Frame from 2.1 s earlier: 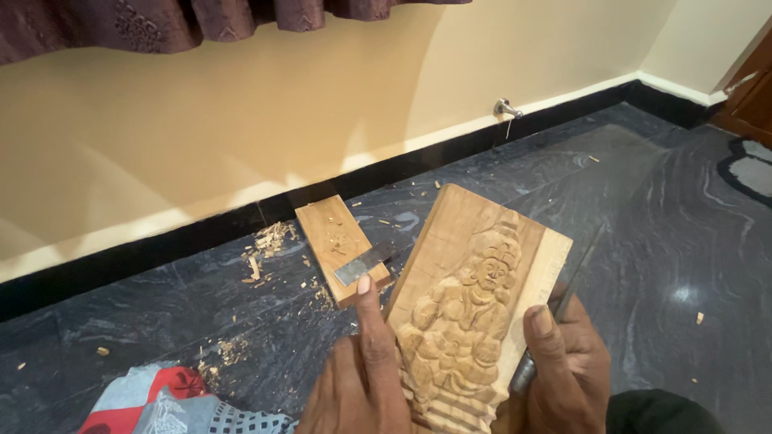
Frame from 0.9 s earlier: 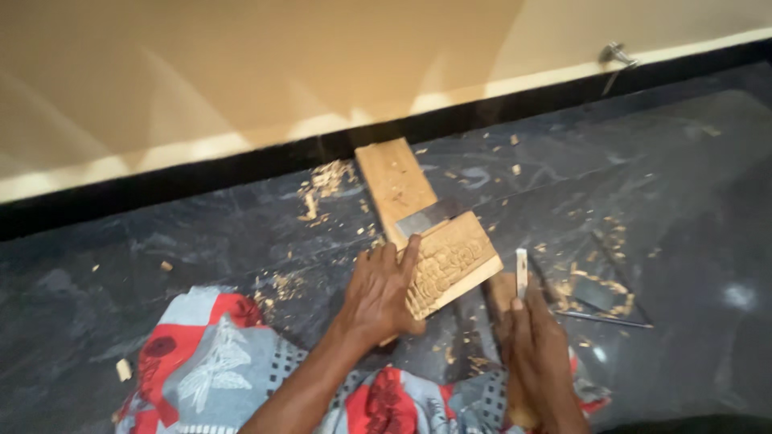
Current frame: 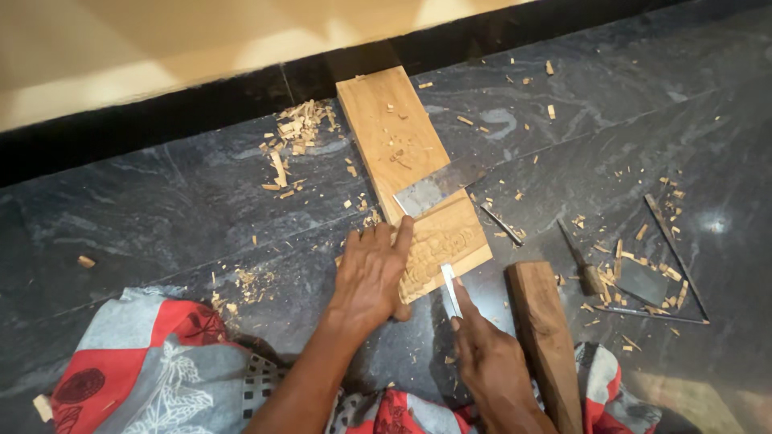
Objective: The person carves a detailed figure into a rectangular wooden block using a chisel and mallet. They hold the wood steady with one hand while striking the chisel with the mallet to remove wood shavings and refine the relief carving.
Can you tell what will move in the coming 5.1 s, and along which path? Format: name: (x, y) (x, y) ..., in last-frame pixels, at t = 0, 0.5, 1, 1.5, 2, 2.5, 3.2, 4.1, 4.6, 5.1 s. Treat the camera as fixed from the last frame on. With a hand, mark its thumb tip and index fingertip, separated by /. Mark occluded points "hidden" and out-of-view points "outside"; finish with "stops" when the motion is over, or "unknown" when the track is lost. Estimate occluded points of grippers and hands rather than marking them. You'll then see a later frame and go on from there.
large chisel with light wooden handle: (463, 332) (453, 330) (450, 330) (439, 323) (445, 324) (446, 326) (447, 327) (500, 376) stops
small chisel with dark handle: (580, 262) (580, 262) (580, 262) (580, 262) (580, 262) (580, 262) (580, 262) (588, 247) (431, 287) (435, 291)
right hand: (459, 333)/(462, 284) (449, 335)/(449, 281) (455, 344)/(448, 280) (450, 351)/(444, 290) (454, 355)/(447, 283) (457, 343)/(449, 284) (455, 341)/(451, 284) (584, 261)/(593, 243) (437, 316)/(441, 284) (438, 320)/(445, 281)

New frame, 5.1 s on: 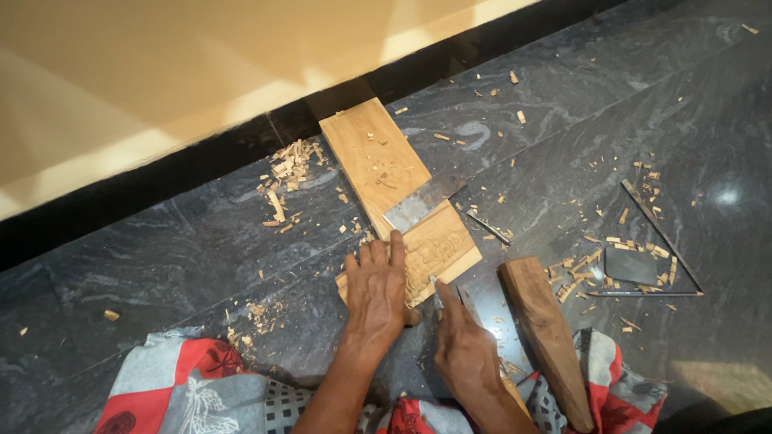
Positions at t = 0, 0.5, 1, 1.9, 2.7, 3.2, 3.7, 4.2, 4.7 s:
small chisel with dark handle: (437, 295) (437, 294) (437, 283) (434, 284) (436, 281) stops
left hand: (415, 319)/(391, 231) (414, 318)/(392, 230) (411, 319)/(392, 232) (411, 317)/(394, 230) (408, 304)/(393, 229) (415, 313)/(396, 229) stops
right hand: (445, 323)/(446, 285) (443, 326)/(445, 283) (449, 331)/(441, 281) (450, 326)/(439, 281) (443, 319)/(436, 269) (456, 326)/(443, 277) stops

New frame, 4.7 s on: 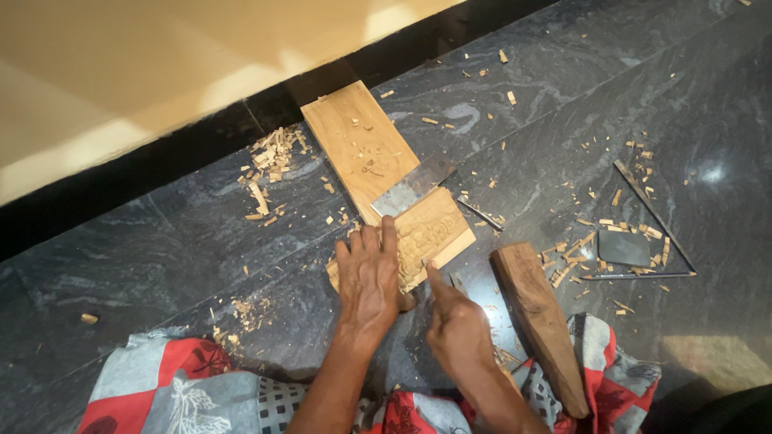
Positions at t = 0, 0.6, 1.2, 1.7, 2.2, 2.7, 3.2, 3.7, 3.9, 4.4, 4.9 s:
left hand: (404, 301)/(384, 219) (399, 284)/(386, 214) (402, 303)/(385, 217) (404, 302)/(385, 217) (404, 302)/(387, 219) (406, 296)/(387, 215) (405, 299)/(387, 216) (405, 302)/(386, 218) stops

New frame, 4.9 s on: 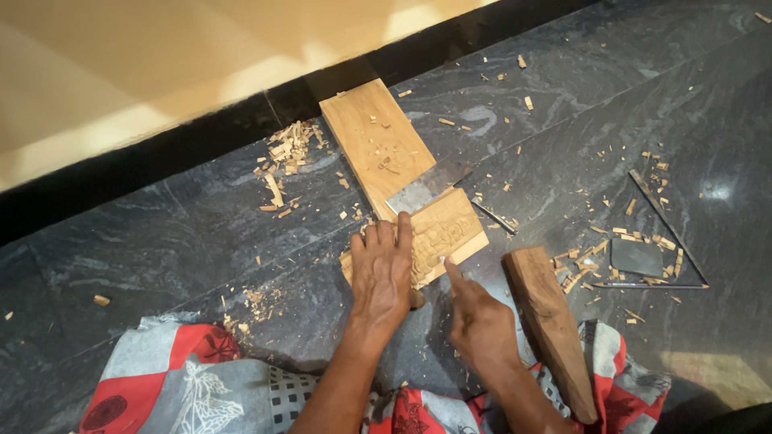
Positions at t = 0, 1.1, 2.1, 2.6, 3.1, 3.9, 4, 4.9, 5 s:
left hand: (417, 299)/(401, 213) (415, 264)/(406, 206) (417, 297)/(402, 212) (417, 297)/(401, 214) (415, 286)/(402, 209) (416, 298)/(402, 213) (415, 292)/(402, 215) (419, 299)/(402, 214) (418, 298)/(402, 213)

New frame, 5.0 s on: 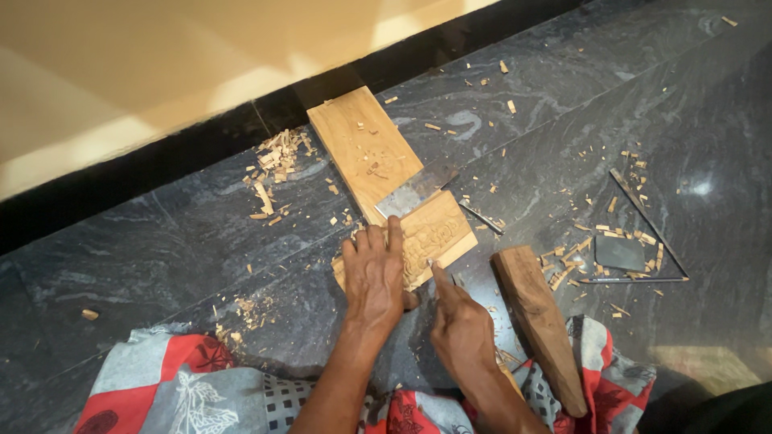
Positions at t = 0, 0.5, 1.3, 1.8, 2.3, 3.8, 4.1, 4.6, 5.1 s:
left hand: (409, 301)/(390, 217) (409, 293)/(391, 215) (408, 286)/(393, 210) (402, 276)/(390, 207) (404, 265)/(393, 204) (412, 298)/(394, 214) (413, 301)/(392, 215) (412, 298)/(393, 215) (407, 289)/(392, 215)

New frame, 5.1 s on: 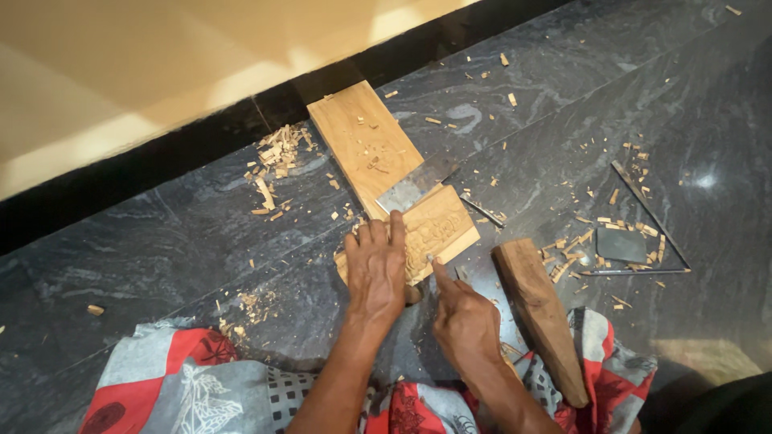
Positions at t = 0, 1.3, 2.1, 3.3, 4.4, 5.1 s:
carved wooden relief block: (411, 241) (414, 243) (414, 243) (416, 243) (414, 263) (418, 273)
small chisel with dark handle: (433, 262) (438, 281) (462, 275) (440, 281) (454, 288) (451, 300)
left hand: (407, 285)/(392, 211) (409, 286)/(395, 209) (416, 298)/(391, 212) (416, 293)/(391, 214) (445, 302)/(369, 240) (447, 316)/(372, 251)
right hand: (448, 300)/(437, 263) (445, 296)/(440, 261) (458, 283)/(459, 255) (443, 297)/(442, 261) (455, 301)/(462, 267) (457, 321)/(452, 282)

